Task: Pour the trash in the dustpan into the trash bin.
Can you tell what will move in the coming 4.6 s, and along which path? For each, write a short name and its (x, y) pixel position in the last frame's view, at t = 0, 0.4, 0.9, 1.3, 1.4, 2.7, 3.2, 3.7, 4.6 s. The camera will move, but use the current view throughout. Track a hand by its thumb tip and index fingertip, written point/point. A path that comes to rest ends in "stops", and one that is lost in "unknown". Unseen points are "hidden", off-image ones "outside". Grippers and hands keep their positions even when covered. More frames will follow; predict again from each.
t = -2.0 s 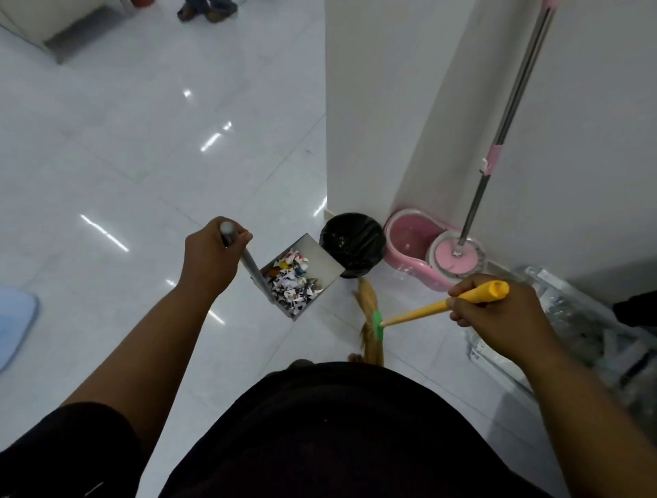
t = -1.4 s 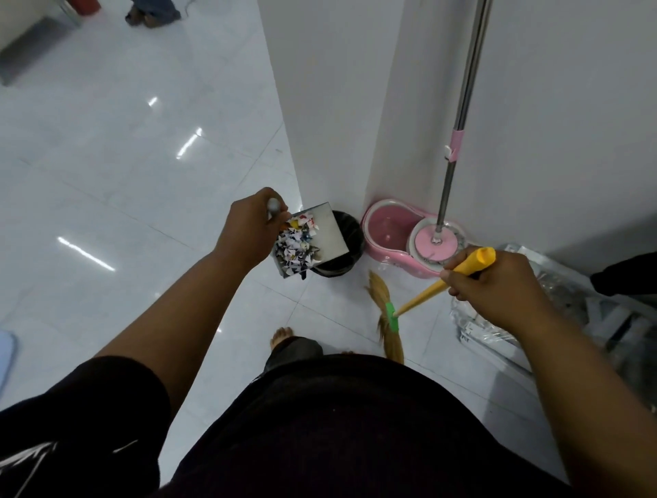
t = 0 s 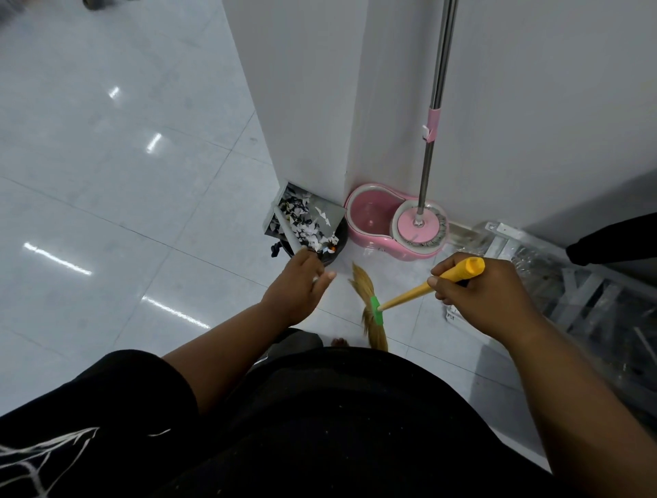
gray long-handled dustpan: (304, 219) (303, 221) (305, 216) (300, 213) (300, 215) (295, 218) (299, 219) (297, 215) (288, 228)
straw broom with yellow handle: (392, 303) (387, 311) (388, 315) (386, 315) (383, 316) (357, 323) (354, 319) (347, 318) (334, 313)
pile of paper scraps: (306, 224) (305, 226) (310, 222) (307, 221) (306, 223) (311, 238) (316, 250) stops
left hand: (331, 273)/(320, 277) (306, 273)/(310, 278) (295, 293)/(297, 298) (270, 315)/(267, 318) (271, 316)/(268, 320) (261, 362)/(255, 358) (264, 360)/(255, 350) (258, 364)/(249, 353) (236, 391)/(227, 379)
right hand: (431, 279)/(433, 277) (431, 287)/(431, 282) (431, 289)/(431, 286) (424, 292)/(424, 289) (424, 293)/(425, 291) (399, 295)/(396, 291) (397, 294)/(394, 290) (388, 291)/(385, 285) (378, 283)/(374, 278)

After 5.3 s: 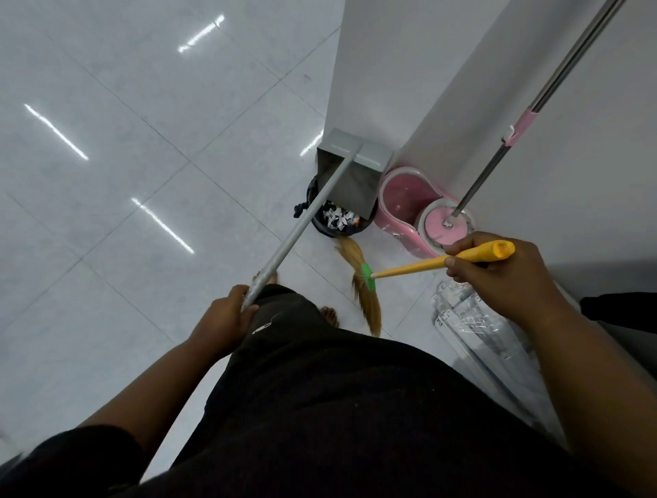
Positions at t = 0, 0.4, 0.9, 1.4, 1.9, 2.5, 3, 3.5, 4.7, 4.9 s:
gray long-handled dustpan: (350, 173) (354, 159) (298, 152) (264, 163) (195, 230) (114, 345) (85, 366) (31, 386) (50, 405) (50, 404)
straw broom with yellow handle: (388, 273) (390, 274) (365, 267) (345, 234) (269, 229) (91, 229) outside outside outside outside
left hand: (255, 307)/(247, 293) (262, 301)/(256, 291) (222, 291)/(223, 292) (194, 283)/(196, 284) (66, 254)/(75, 251) outside outside outside outside outside
right hand: (449, 262)/(450, 254) (453, 261)/(454, 255) (415, 255)/(411, 251) (364, 232)/(355, 229) (232, 180)/(223, 176) outside outside outside outside outside

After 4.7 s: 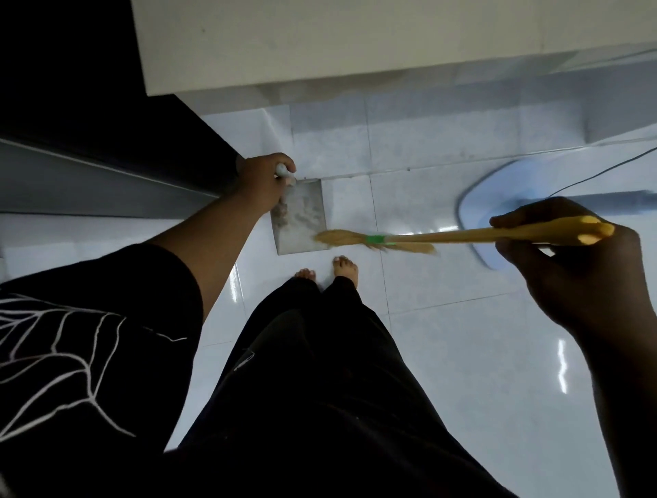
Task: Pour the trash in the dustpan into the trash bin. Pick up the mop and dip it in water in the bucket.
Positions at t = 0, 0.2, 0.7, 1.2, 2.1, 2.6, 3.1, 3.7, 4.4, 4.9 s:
straw broom with yellow handle: (400, 238) (394, 234) (329, 208) (320, 202) (321, 211) stops
left hand: (278, 178)/(289, 173) (282, 174)/(287, 169) (282, 176)/(279, 161) (280, 177)/(274, 167) (171, 250)/(118, 222) outside outside outside outside outside
right hand: (499, 235)/(505, 219) (473, 218)/(473, 202) (339, 162)/(331, 156) (306, 114)/(317, 124) (273, 180)/(274, 134) (75, 400)/(28, 348) outside outside outside outside

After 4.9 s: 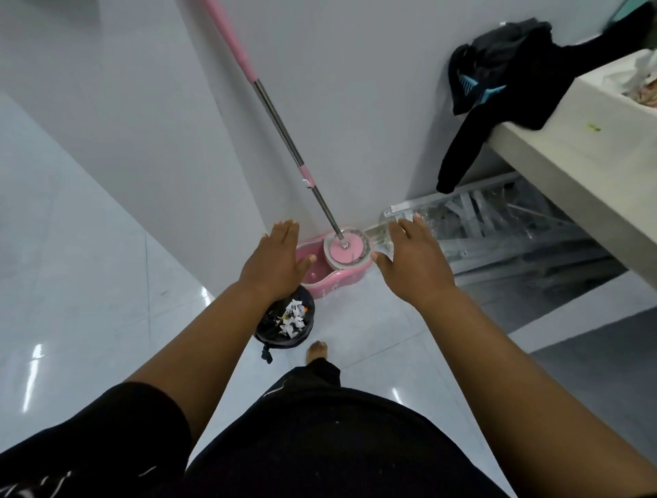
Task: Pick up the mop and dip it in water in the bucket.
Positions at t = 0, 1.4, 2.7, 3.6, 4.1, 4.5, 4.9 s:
pink spin mop: (293, 152) (304, 121) (296, 161) (303, 427) outside outside outside
left hand: (311, 253)/(293, 219) (309, 116)/(299, 110) (311, 165)/(300, 170) (329, 410)/(321, 420) (372, 480)/(376, 487) outside outside
right hand: (377, 251)/(394, 221) (324, 101)/(327, 86) (277, 126)/(282, 123) (329, 445)/(320, 432) outside outside outside

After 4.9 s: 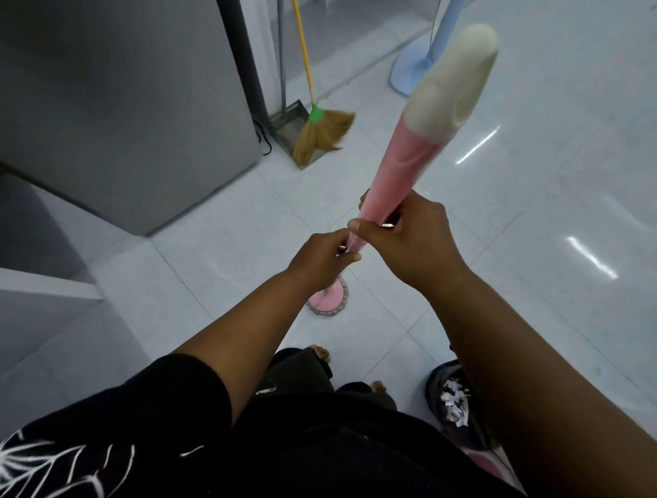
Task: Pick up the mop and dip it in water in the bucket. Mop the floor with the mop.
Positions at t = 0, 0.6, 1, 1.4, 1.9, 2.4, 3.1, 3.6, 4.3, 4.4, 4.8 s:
pink spin mop: (359, 236) (362, 237) (357, 243) (347, 230) (331, 237) (380, 259) (460, 334) (426, 363) (431, 358) (428, 351) (418, 346)
left hand: (358, 252)/(354, 248) (360, 253)/(356, 249) (355, 259)/(350, 256) (343, 254)/(343, 249) (327, 258)/(326, 257) (369, 268)/(365, 264) (421, 318)/(418, 317) (390, 337)/(385, 338) (391, 330)/(388, 323) (395, 333)/(391, 325) (396, 336)/(391, 326)
right hand: (353, 220)/(367, 203) (358, 220)/(369, 204) (354, 227)/(367, 211) (335, 233)/(344, 215) (319, 239)/(329, 224) (395, 251)/(405, 225) (614, 348)/(610, 345) (529, 440)/(529, 412) outside/(537, 413) (538, 481)/(525, 402) (527, 417)/(495, 372)

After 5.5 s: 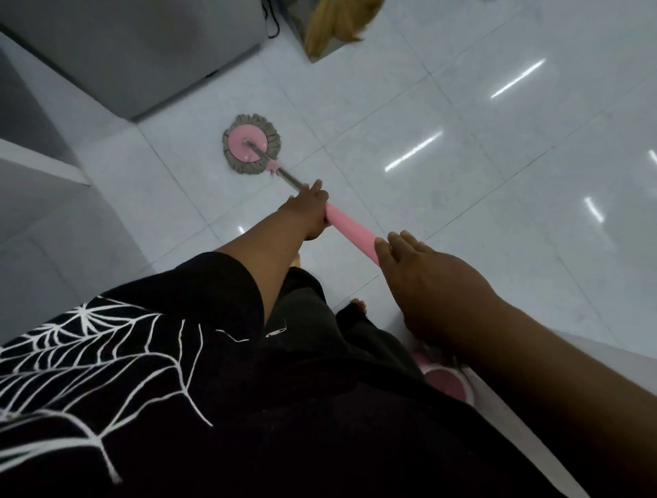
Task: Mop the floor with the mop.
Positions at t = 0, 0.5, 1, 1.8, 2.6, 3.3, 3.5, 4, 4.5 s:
pink spin mop: (334, 216) (281, 192) (229, 151) (256, 208) (31, 100) outside outside outside outside
left hand: (329, 219)/(323, 195) (289, 202)/(279, 181) (242, 167)/(235, 150) (267, 213)/(255, 203) (88, 126)/(82, 115) (32, 67)/(25, 58) outside outside outside
right hand: (396, 277)/(379, 234) (356, 249)/(322, 206) (280, 184)/(258, 151) (326, 241)/(297, 217) outside outside outside outside outside

